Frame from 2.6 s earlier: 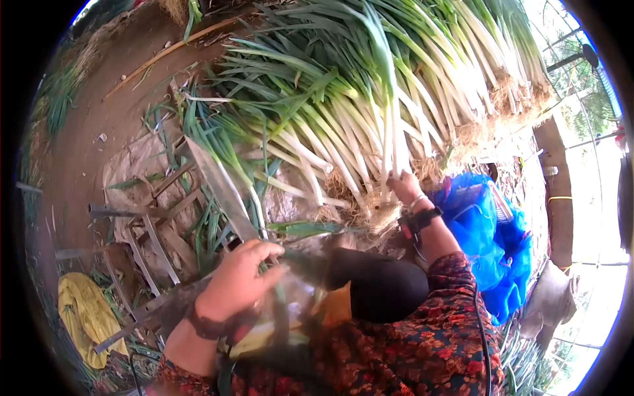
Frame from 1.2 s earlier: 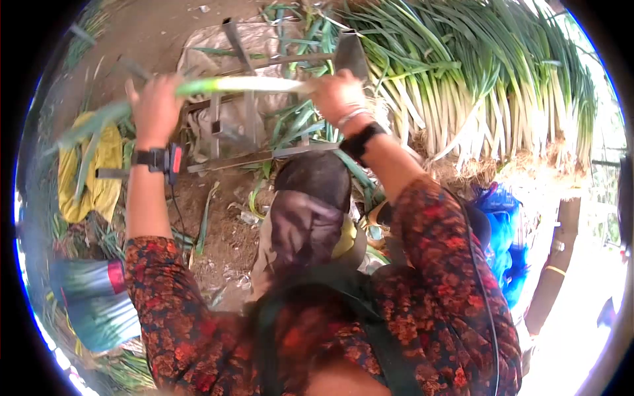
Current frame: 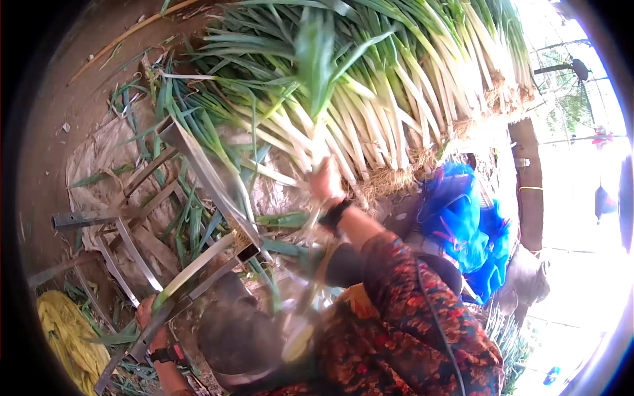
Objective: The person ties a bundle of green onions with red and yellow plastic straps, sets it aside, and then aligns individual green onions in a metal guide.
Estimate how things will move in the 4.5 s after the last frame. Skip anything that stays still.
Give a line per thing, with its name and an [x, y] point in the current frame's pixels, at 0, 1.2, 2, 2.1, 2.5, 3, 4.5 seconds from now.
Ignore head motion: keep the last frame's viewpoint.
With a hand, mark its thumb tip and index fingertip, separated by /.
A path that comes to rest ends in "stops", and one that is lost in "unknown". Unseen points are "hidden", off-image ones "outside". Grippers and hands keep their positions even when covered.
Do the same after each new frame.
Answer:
green onion: [178, 282] [172, 286] [163, 293] [164, 295] [171, 291] [175, 287] [166, 293]
green onion: [319, 124] [320, 103] [148, 283] [153, 286] [164, 287] [171, 277] [160, 286]
green onion: hidden hidden hidden hidden hidden [368, 118] [139, 278]
left hand: [159, 309]/[154, 298] [158, 307]/[153, 296] [157, 304]/[153, 294] [154, 307]/[148, 297] [153, 298]/[151, 289] stops
right hand: [309, 170]/[319, 161] [321, 151]/[320, 158] [184, 266]/[181, 254] [187, 265]/[189, 255] [191, 269]/[193, 260] [374, 143]/[379, 136] [159, 267]/[149, 254]

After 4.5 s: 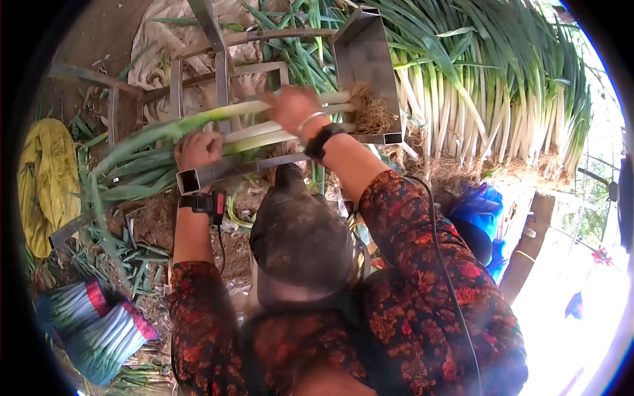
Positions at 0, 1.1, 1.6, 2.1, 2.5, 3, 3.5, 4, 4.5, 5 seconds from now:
green onion: [223, 113] [242, 129] [241, 131] [238, 127] [231, 128] [231, 127] hidden hidden hidden hidden
thick green onion: [462, 93] [462, 93] [454, 93] [444, 68] [448, 14] [212, 98] [211, 117] [188, 124] [196, 121] [217, 112]
left hand: [220, 140]/[216, 137] [217, 134]/[219, 124] [217, 134]/[216, 127] [221, 134]/[220, 126] [221, 134]/[218, 124] [223, 132]/[219, 122] [212, 118]/[210, 101] [191, 141]/[182, 122] [142, 149]/[129, 146] [160, 119]/[151, 106]
right hand: [261, 113]/[256, 96] [439, 138]/[441, 133] [457, 118]/[463, 115] [445, 113]/[431, 115] [430, 102]/[465, 72] [259, 105]/[266, 92] [260, 118]/[266, 107] [274, 120]/[275, 102] [273, 121]/[275, 101] [275, 120]/[282, 104]

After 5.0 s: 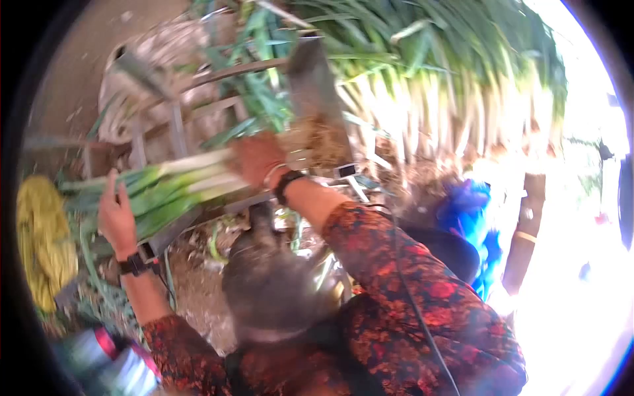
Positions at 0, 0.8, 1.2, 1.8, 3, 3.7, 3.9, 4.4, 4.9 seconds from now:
thick green onion: [173, 167] [197, 165] [192, 167] [191, 164] [186, 167] hidden hidden hidden hidden
green onion: hidden hidden [412, 105] [370, 86] [174, 151] [188, 154] stops
green onion: hidden hidden hidden hidden hidden hidden hidden [410, 101] [378, 119]
left hand: [124, 183]/[115, 171] [174, 171]/[172, 164] [173, 172]/[170, 166] [178, 172]/[172, 163] [177, 173]/[169, 166] [176, 168]/[170, 152] stops
right hand: [230, 164]/[236, 145] [392, 152]/[393, 145] [414, 132]/[420, 132] [366, 127]/[370, 125] [230, 139]/[231, 129] [276, 219]/[265, 210] [346, 188]/[346, 186] [396, 134]/[403, 137] [356, 152]/[354, 159]

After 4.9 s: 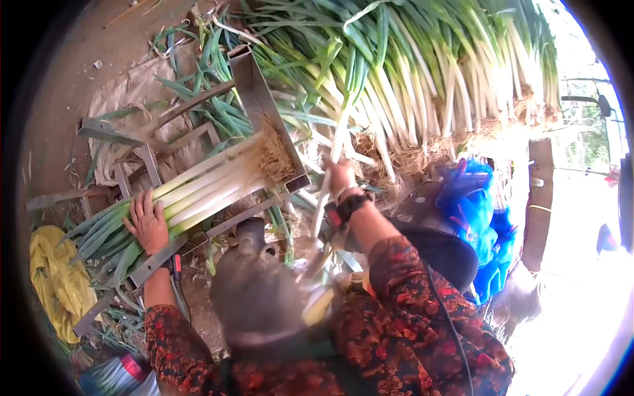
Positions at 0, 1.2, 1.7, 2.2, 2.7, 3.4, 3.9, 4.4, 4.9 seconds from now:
green onion: [344, 117] [123, 186] [154, 184] [152, 184] [152, 183] [161, 183] stops
green onion with bent leaf: hidden hidden hidden hidden hidden [333, 108] [326, 89] [298, 128] [298, 128]
right hand: [326, 156]/[327, 162] [148, 178]/[149, 160] [176, 184]/[178, 165] [244, 162]/[243, 156] [220, 154]/[216, 156] [331, 236]/[329, 232] [338, 119]/[351, 111] [359, 147]/[368, 140] [323, 187]/[324, 189]

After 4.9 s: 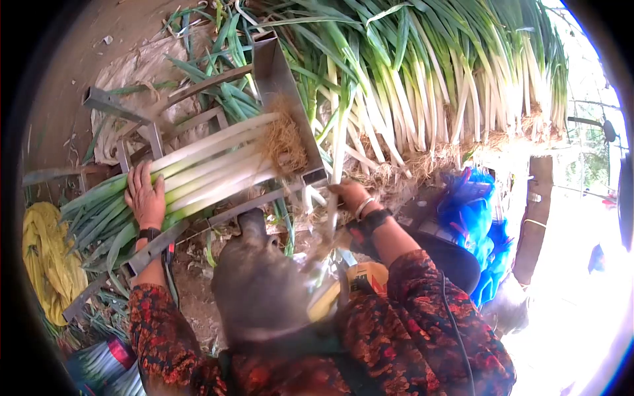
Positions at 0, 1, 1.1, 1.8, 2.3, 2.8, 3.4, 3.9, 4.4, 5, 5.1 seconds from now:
green onion: [342, 114] [404, 250] [472, 263] [134, 160] [153, 156] [168, 158] [169, 155] hidden hidden hidden hidden
green onion: hidden hidden hidden hidden hidden hidden [384, 89] [359, 80] [62, 145] [152, 133] [148, 135]
left hand: [158, 179]/[147, 162] [159, 177]/[145, 163] [157, 178]/[144, 165] [156, 177]/[145, 163] [159, 175]/[147, 158] [158, 173]/[148, 150] [157, 174]/[149, 149] [158, 175]/[146, 152] [158, 174]/[143, 155] [153, 173]/[143, 155] [147, 163]/[141, 146]
right hand: [332, 183]/[332, 185] outside/[439, 378] outside/[445, 393] [197, 131]/[193, 117] [219, 139]/[220, 133] [368, 168]/[364, 167] [380, 122]/[391, 123] [353, 159]/[355, 161] [128, 189]/[119, 151] [205, 130]/[208, 115] [203, 134]/[207, 117]

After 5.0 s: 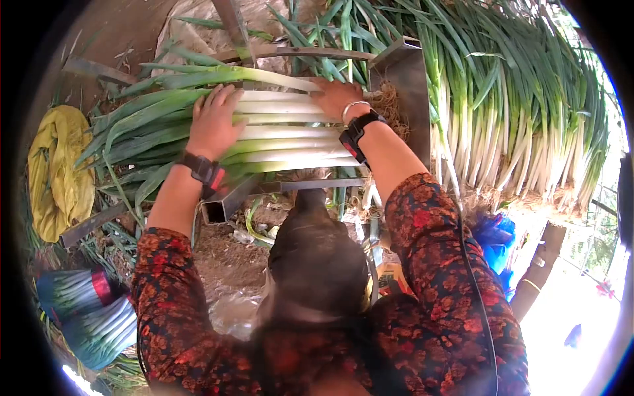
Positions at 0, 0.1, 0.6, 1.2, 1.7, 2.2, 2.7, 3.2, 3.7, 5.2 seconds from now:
green onion: [248, 74] [248, 74] [265, 90] [266, 87] [270, 88] [243, 76] stops
pair of green onions: hidden hidden hidden hidden hidden hidden hidden [451, 133] [428, 128] [501, 202]
left hand: [244, 115]/[238, 91] [243, 102]/[239, 82] [261, 95]/[254, 85] [264, 94]/[253, 78] [262, 95]/[261, 78] [192, 67]/[198, 51] [491, 221]/[492, 213] [486, 213]/[489, 208] [485, 180]/[482, 174] [497, 124]/[505, 133]
right hand: [313, 95]/[316, 82] [311, 98]/[314, 83] [354, 66]/[355, 66] [346, 119]/[353, 117] [341, 111]/[346, 105] [338, 171]/[339, 150] [445, 196]/[446, 196] [450, 162]/[453, 164] [403, 191]/[395, 188] [432, 306]/[453, 300]

